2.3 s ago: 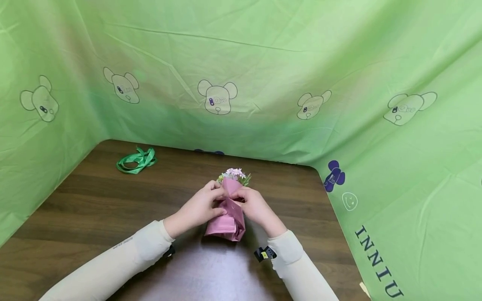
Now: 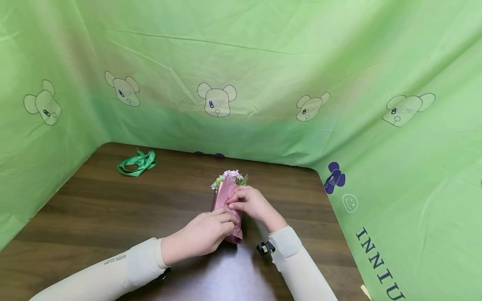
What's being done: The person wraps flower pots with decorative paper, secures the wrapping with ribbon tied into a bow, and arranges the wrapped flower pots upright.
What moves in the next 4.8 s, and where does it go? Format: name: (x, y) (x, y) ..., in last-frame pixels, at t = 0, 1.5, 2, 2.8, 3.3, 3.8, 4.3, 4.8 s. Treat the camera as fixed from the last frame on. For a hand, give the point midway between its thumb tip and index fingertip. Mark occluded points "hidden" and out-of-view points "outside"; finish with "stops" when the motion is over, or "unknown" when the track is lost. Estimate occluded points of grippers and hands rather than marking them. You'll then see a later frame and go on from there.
left hand: (237, 234) (248, 235) (235, 222) (228, 218) (227, 216) (223, 216) stops

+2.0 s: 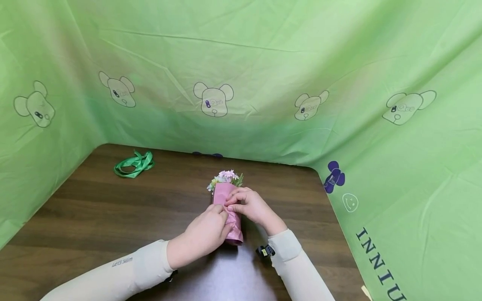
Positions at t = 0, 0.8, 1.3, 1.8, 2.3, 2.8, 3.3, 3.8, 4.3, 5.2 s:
left hand: (233, 224) (226, 220) (225, 218) (220, 218) (221, 216) (220, 216) (220, 216) (218, 217) (219, 219) (161, 166)
right hand: (231, 209) (229, 207) (230, 208) (235, 208) (238, 210) (235, 215) (228, 209) (226, 213) (222, 217) unknown

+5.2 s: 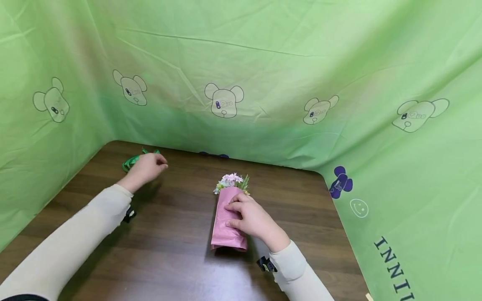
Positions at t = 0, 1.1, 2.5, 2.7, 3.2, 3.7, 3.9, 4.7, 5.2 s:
flower pot wrapped in pink paper: hidden (230, 214) (229, 214) (227, 213) (227, 213) (225, 214) (223, 214) stops
green satin ribbon: (133, 161) (145, 160) (170, 178) (168, 178) (178, 177) stops
left hand: (169, 165) (140, 144) (228, 161) (227, 162) (226, 196) (228, 213) (228, 215) (227, 222) (225, 224)

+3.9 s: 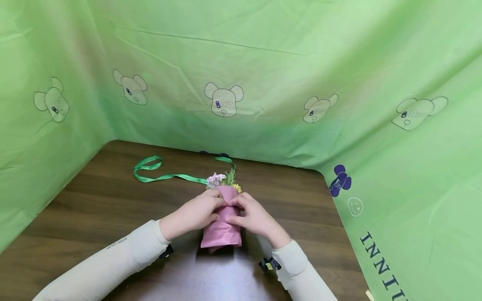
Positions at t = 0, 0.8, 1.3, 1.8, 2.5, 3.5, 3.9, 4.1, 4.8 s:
green satin ribbon: (178, 176) (178, 176) (178, 176) (178, 176) (198, 176) (239, 193) (239, 194) (240, 194) (245, 195)
left hand: (228, 213) (227, 221) (225, 222) (223, 222) (223, 223) (223, 224) (222, 225) (222, 225) (227, 223)
right hand: (232, 213) (247, 177) (237, 174) (240, 180) (270, 175) (288, 204) (296, 212) (300, 216) (300, 215)

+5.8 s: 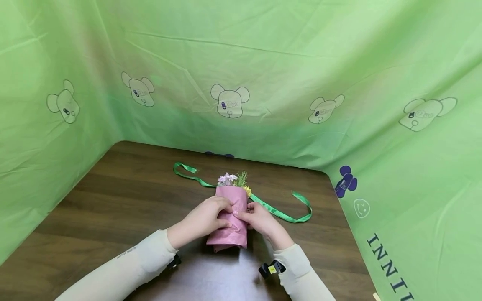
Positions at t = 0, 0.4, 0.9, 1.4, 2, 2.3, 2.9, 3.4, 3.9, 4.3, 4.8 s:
flower pot wrapped in pink paper: (230, 213) (229, 212) (231, 213) (233, 213) (237, 206) (242, 190) (244, 183) stops
green satin ribbon: (255, 198) (255, 198) (255, 198) (255, 198) (255, 198) (255, 198) (255, 198) (255, 198) (255, 198) (255, 198) (220, 187)
left hand: (236, 220) (232, 216) (228, 214) (228, 211) (231, 205) (236, 190) (239, 180) (238, 182) (238, 182) (238, 182) (201, 178)
right hand: (244, 213) (243, 214) (243, 217) (245, 219) (249, 212) (252, 199) (253, 190) (255, 190) (247, 181) (243, 181) (243, 182)

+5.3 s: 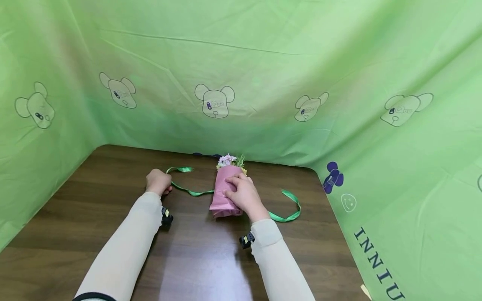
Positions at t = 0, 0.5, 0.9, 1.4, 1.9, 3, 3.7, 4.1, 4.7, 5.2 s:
flower pot wrapped in pink paper: (227, 186) (224, 191) (220, 194) (218, 202) (223, 195) (221, 195) (221, 194) (223, 195) stops
green satin ribbon: (207, 192) (201, 191) (212, 177) (231, 185) (228, 181) (236, 189) (245, 196) (246, 201) (250, 200) (245, 197)
left hand: (171, 180) (194, 164) (218, 161) (240, 165) (239, 171) (229, 191) (228, 192) (228, 194) (231, 195) (232, 198)
right hand: (229, 185) (226, 190) (218, 193) (221, 192) (225, 190) (250, 189) (298, 208) (306, 214) (309, 193) (284, 158)

